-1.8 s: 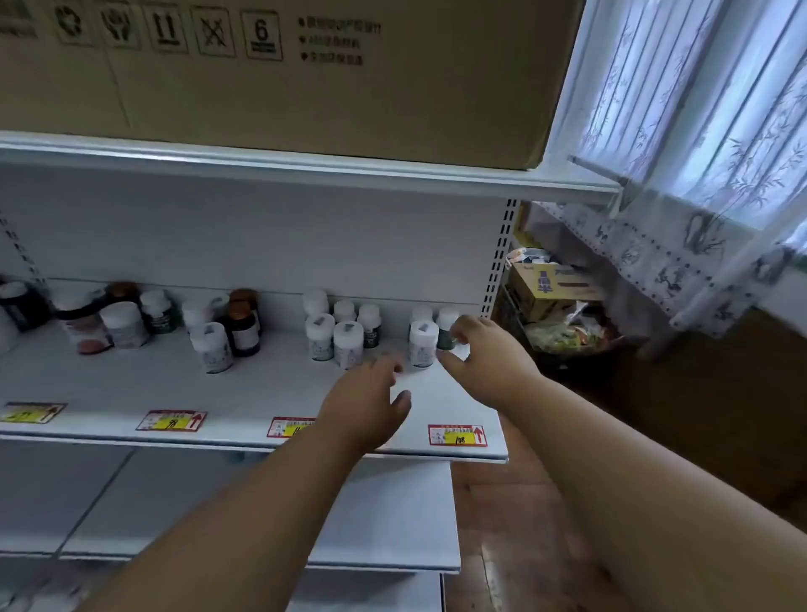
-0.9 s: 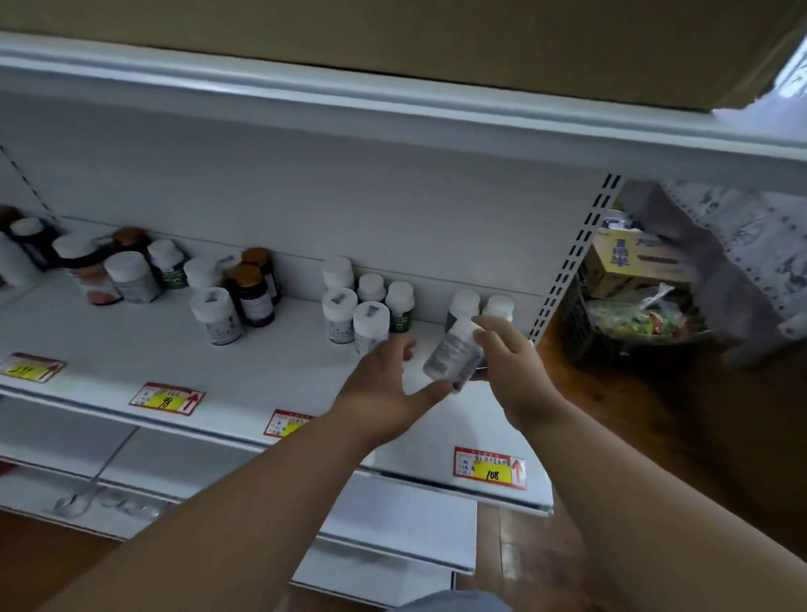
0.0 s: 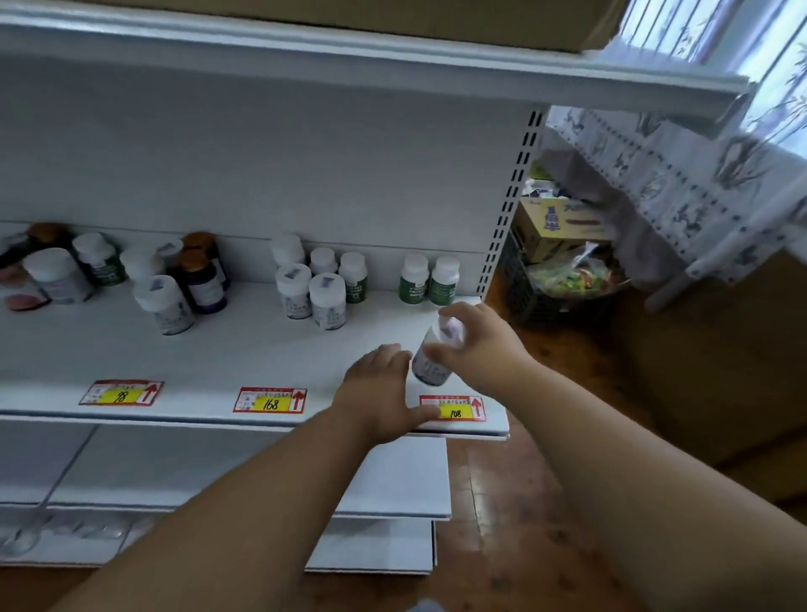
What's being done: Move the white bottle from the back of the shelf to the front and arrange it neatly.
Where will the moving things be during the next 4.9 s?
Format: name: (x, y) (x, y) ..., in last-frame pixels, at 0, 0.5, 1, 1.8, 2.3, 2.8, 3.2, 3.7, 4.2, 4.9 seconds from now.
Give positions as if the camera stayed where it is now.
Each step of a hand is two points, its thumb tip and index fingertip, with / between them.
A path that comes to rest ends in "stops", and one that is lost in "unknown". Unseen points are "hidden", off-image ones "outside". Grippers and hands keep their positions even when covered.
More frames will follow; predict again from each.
white bottle with printed white label: (436, 353) (417, 360) stops
green-label bottle with white cap: (443, 280) (443, 280) (443, 280) (441, 280) (312, 333) (263, 337) (246, 350) (235, 353) (233, 345) (230, 334)
green-label bottle with white cap: (414, 279) (414, 279) (414, 279) (414, 279) (414, 279) (414, 279) (414, 279) (414, 279) (402, 280) (382, 274)
left hand: (442, 403)/(410, 351) (436, 392)/(392, 337) (431, 386)/(387, 324) (421, 311)/(391, 279) (288, 367)/(301, 327) (247, 371)/(248, 344) (255, 391)/(244, 333) (247, 385)/(239, 328) (321, 310)/(311, 264) (339, 299)/(328, 271)
right hand: (423, 342)/(436, 310) (414, 371)/(412, 315) (443, 298)/(451, 280) (443, 243)/(435, 235) (273, 284)/(319, 288) (229, 315)/(239, 300) (228, 353)/(235, 323) (220, 350)/(233, 324) (373, 267)/(383, 255) (376, 245)/(388, 239)

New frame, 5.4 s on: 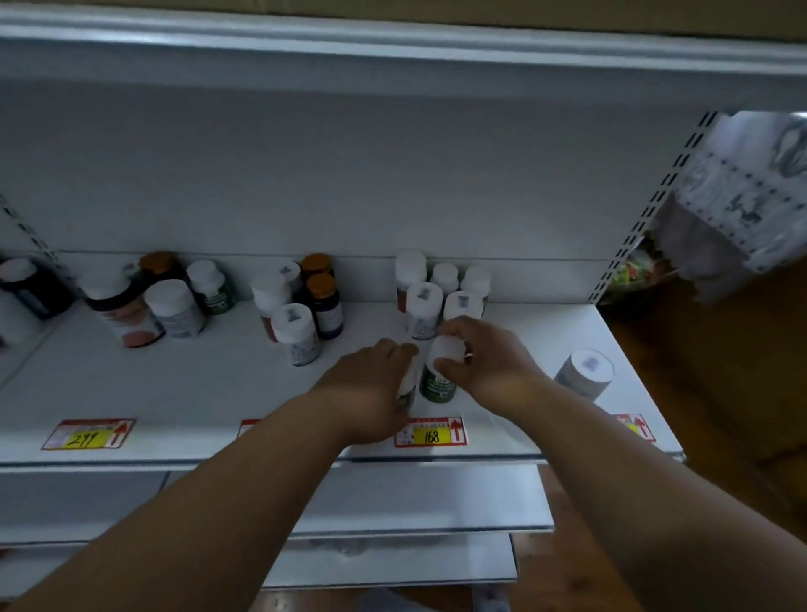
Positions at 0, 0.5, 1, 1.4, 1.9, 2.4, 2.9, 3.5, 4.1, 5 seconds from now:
white bottle with printed white label: (583, 377) (583, 377) (583, 377) (583, 377) (583, 377) (590, 375) (589, 377) (575, 380) (559, 385) (559, 385)
white bottle with printed white label: (462, 309) (462, 309) (455, 321) (489, 313) (672, 342) (608, 377) (621, 382) hidden hidden (619, 377)
white bottle with printed white label: (424, 310) (424, 310) (424, 310) (424, 310) (424, 310) (424, 310) (424, 310) (425, 315) (476, 294) (669, 376)
green-label bottle with white cap: (441, 370) (430, 385) stops
left hand: (415, 404)/(416, 340) (402, 402)/(405, 347) (445, 348)/(425, 313) (482, 348)/(442, 298) (640, 394)/(599, 329) (596, 380)/(580, 335) (605, 390)/(578, 324) (442, 336)/(418, 289) (488, 330)/(459, 278) (633, 385)/(608, 335)
right hand: (434, 359)/(436, 332) (417, 382)/(420, 345) (449, 324)/(460, 299) (497, 269)/(499, 301) (677, 309)/(685, 295) (592, 379)/(593, 343) (610, 375)/(599, 318) (438, 316)/(428, 284) (478, 272)/(492, 268) (649, 384)/(638, 336)

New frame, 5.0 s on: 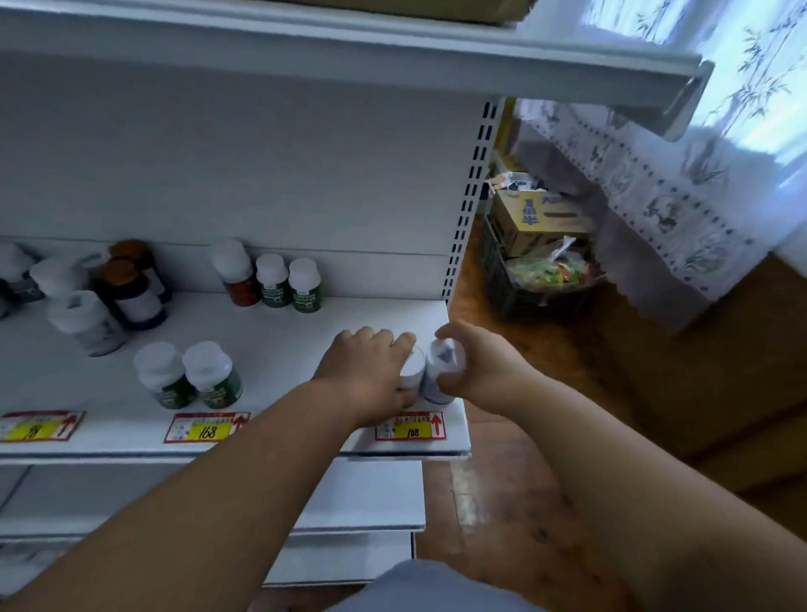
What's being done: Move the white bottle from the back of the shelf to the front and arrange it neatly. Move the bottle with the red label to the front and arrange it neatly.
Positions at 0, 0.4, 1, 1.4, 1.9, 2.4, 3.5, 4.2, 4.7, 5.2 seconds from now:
white bottle with printed white label: (410, 372) (406, 369) (399, 364) (393, 360) stops
white bottle with printed white label: (441, 371) (435, 371) (397, 361) (366, 353) (366, 353) (366, 353) (366, 353) (366, 353) (366, 353) hidden
green-label bottle with white cap: (213, 375) (213, 375) (213, 375) (208, 376) (205, 371) (169, 379) stops
green-label bottle with white cap: (305, 285) (305, 285) (299, 285) (290, 297) (241, 377) (232, 377) (232, 377) (232, 377) (232, 377) hidden
green-label bottle with white cap: (274, 280) (274, 280) (274, 280) (274, 280) (274, 280) (267, 281) (170, 336) (153, 333) stops
red-label bottle with white cap: (235, 273) (235, 273) (235, 273) (235, 273) (235, 273) (235, 273) (235, 273) (227, 282) (124, 251) outside
left hand: (422, 380)/(411, 329) (417, 377)/(404, 326) (266, 332)/(264, 284) (217, 377)/(228, 323) (215, 386)/(217, 349) (205, 351)/(214, 315) (111, 398)/(144, 369) (127, 332)/(146, 308) (110, 292)/(90, 246) outside
right hand: (437, 379)/(435, 331) (428, 391)/(426, 335) (288, 282)/(297, 256) (278, 289)/(296, 261) (229, 376)/(234, 335) (259, 276)/(265, 249) (165, 333)/(167, 312) (211, 281)/(219, 249) (53, 182)/(130, 201) outside

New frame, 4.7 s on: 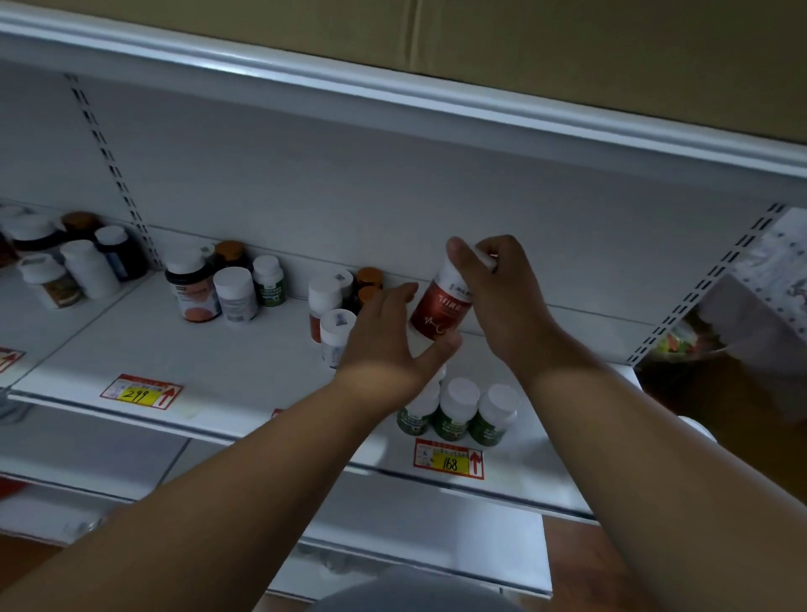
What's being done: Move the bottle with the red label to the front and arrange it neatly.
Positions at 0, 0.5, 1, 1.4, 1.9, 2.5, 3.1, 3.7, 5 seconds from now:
red-label bottle with white cap: (448, 293) (328, 394) outside outside outside outside outside outside outside
small white bottle with brown label: (50, 281) (50, 281) (50, 281) (50, 281) (50, 281) (50, 281) (50, 281) (50, 281) outside
left hand: (456, 331)/(415, 283) (325, 433)/(306, 389) outside outside outside outside outside outside outside/(7, 283)
right hand: (452, 237)/(469, 252) (281, 328)/(301, 336) outside outside outside outside outside outside outside

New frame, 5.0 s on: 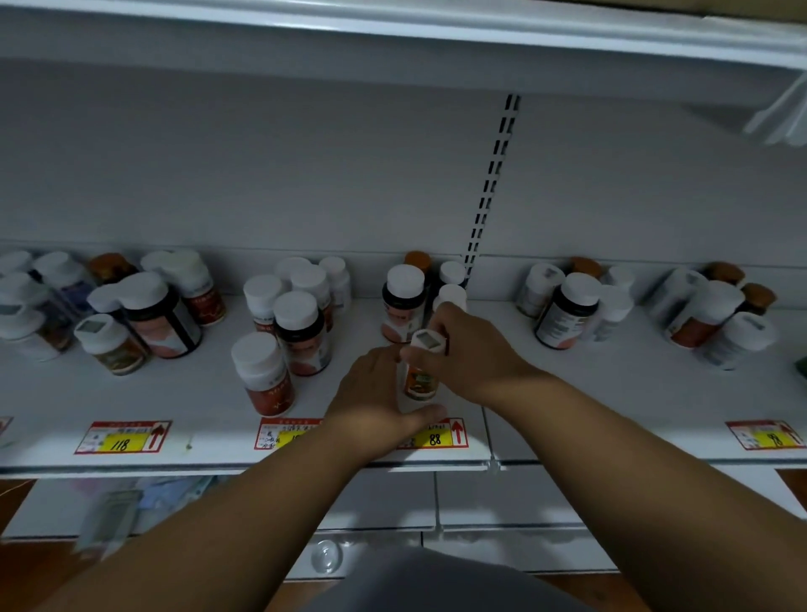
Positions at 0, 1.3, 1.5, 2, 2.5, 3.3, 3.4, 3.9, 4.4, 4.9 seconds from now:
small white bottle with brown label: (424, 363) (393, 382) stops
slim white bottle with blue label: (449, 300) (446, 311) (453, 318) (428, 355) (243, 453) (81, 400) (87, 383) (79, 384) (76, 379) (76, 379)
left hand: (444, 406)/(406, 345) (425, 384)/(390, 331) (429, 376)/(397, 327) (428, 370)/(419, 353) (242, 483)/(239, 445) (79, 429)/(83, 407) (79, 432)/(73, 417) (66, 416)/(58, 413) (55, 456)/(47, 426) outside/(504, 566)
right hand: (402, 351)/(435, 343) (431, 315)/(446, 291) (447, 304)/(464, 297) (426, 308)/(428, 317) (198, 450)/(220, 424) (49, 377)/(70, 369) (54, 388)/(64, 368) (48, 388)/(66, 365) (86, 398)/(104, 378) (560, 599)/(587, 594)

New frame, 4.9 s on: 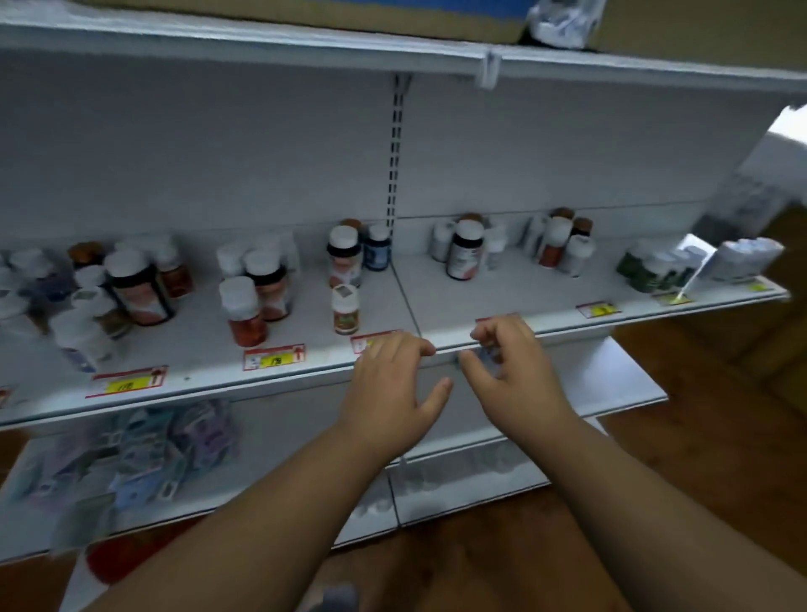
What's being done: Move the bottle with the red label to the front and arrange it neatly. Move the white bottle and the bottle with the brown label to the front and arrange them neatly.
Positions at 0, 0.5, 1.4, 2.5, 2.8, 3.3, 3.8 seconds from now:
white bottle with printed white label: (576, 255) (576, 255) (576, 256) (726, 283) outside outside (711, 232)
left hand: (448, 379)/(432, 354) (554, 299)/(541, 285) (583, 269)/(567, 256) (736, 310)/(692, 281) outside/(797, 285) (783, 260)/(754, 237) (755, 254)/(747, 249)
right hand: (461, 352)/(472, 340) (570, 283)/(580, 272) (580, 261)/(578, 242) (724, 264)/(724, 249) outside outside (716, 230)/(699, 217)

